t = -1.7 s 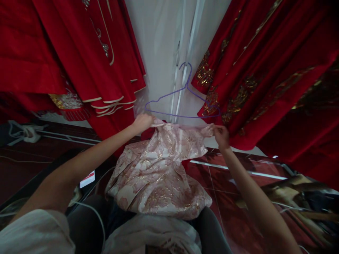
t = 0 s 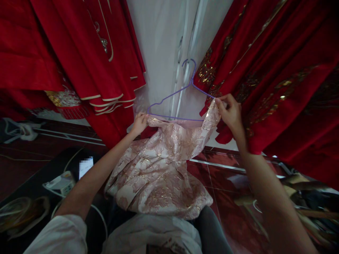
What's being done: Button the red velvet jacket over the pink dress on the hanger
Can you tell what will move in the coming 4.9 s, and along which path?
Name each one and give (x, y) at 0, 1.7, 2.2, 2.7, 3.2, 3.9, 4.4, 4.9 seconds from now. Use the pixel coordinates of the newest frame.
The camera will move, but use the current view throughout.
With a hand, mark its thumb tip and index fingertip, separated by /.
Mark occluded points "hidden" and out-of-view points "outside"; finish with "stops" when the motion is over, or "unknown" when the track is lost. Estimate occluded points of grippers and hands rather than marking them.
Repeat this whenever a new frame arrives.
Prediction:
red velvet jacket: (148, 133) hidden hidden hidden (147, 131) (139, 117) (158, 121) (155, 118)
right hand: (218, 100)/(216, 100) (218, 93)/(222, 99) (217, 92)/(222, 99) (218, 93)/(222, 99) (218, 94)/(222, 99) (219, 93)/(223, 100) (214, 98)/(215, 106) (180, 107)/(178, 108)

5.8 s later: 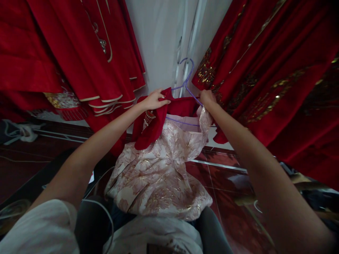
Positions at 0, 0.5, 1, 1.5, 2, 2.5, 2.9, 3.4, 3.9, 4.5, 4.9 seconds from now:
red velvet jacket: (162, 114) (163, 114) (173, 112) (182, 123) (179, 126) (179, 125) (180, 126) (180, 127) (180, 128) (179, 126) (175, 125)
left hand: (169, 103)/(162, 105) (169, 104)/(163, 107) (170, 106)/(166, 108) (173, 108)/(169, 110) (175, 131)/(178, 130) (170, 124)/(169, 119) (172, 123)/(173, 119) (174, 125)/(176, 122) (177, 125)/(176, 125) (172, 138)/(173, 124) (152, 142)/(157, 132)
right hand: (198, 103)/(196, 101) (201, 101)/(201, 98) (235, 107)/(236, 99) (186, 107)/(190, 109) (180, 118)/(184, 116) (178, 123)/(182, 119) (177, 125)/(181, 118) (179, 120)/(179, 118) (179, 123)/(179, 117) (174, 141)/(181, 124) (171, 146)/(172, 132)

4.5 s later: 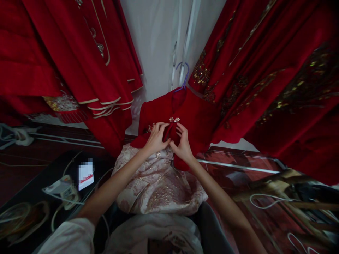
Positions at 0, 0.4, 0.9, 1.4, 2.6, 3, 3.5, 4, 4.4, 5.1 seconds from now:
left hand: (169, 138)/(170, 125) (151, 142)/(155, 133) (159, 137)/(162, 128) (169, 154)/(175, 147) (153, 127)/(152, 124) (153, 129)/(152, 126) (153, 149)/(155, 144) (152, 147)/(153, 145) (149, 142)/(151, 142) (152, 148)/(152, 146)
right hand: (172, 140)/(178, 124) (169, 146)/(170, 132) (183, 132)/(184, 132) (165, 142)/(165, 135) (155, 126)/(153, 123) (157, 126)/(155, 122) (162, 152)/(163, 150) (158, 151)/(163, 149) (154, 145)/(155, 144) (155, 146)/(156, 146)

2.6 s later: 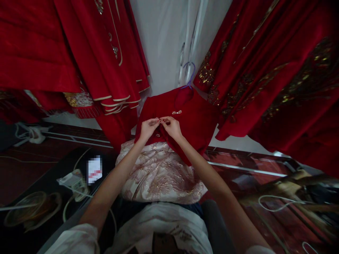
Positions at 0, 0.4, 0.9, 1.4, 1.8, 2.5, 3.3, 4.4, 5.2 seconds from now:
left hand: (160, 124)/(159, 121) (160, 125)/(159, 122) (160, 145)/(161, 140) (159, 143)/(160, 141) (156, 138)/(158, 138) (159, 144)/(159, 142) (160, 143)/(158, 142) (162, 124)/(161, 122) (178, 117)/(179, 113)
right hand: (162, 122)/(160, 120) (164, 122)/(162, 119) (169, 147)/(170, 145) (165, 146)/(170, 144) (161, 140)/(162, 139) (162, 141)/(163, 141) (173, 132)/(173, 132) (176, 132)/(176, 132) (177, 133)/(177, 132)

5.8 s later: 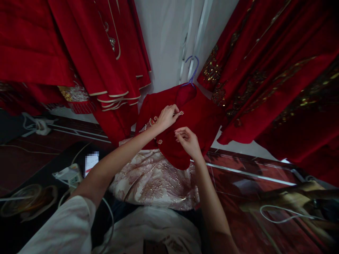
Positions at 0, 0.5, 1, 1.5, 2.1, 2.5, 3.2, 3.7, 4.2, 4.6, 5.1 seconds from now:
red velvet jacket: (180, 123) (176, 123) (176, 124) (178, 104) (182, 100) (183, 103) (146, 121) stops
pink brocade dress: (157, 178) (157, 178) (157, 178) (157, 178) (157, 178) (157, 178) (162, 159) (161, 163) (163, 166) stops
left hand: (179, 114)/(178, 113) (176, 111)/(177, 110) (179, 112)/(181, 109) (170, 103)/(166, 104) (158, 102)/(157, 93) unknown
right hand: (176, 133)/(176, 132) (183, 119)/(183, 117) (180, 98)/(180, 97) (196, 104)/(208, 105) (207, 104)/(216, 103) (212, 105)/(220, 102) (217, 107)/(218, 109) (222, 123)/(225, 126) (223, 118)/(222, 120) (237, 120)/(239, 124) (217, 102)/(217, 103)

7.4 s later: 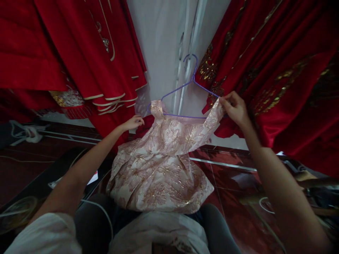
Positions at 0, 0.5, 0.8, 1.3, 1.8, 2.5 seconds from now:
red velvet jacket: (144, 126) (143, 129) (144, 132) (143, 133) (136, 126) (148, 109)
left hand: (142, 124)/(142, 124) (144, 124)/(145, 125) (146, 131)/(147, 129) (146, 133)/(146, 130) (146, 115)/(143, 117) (159, 85)/(157, 84)

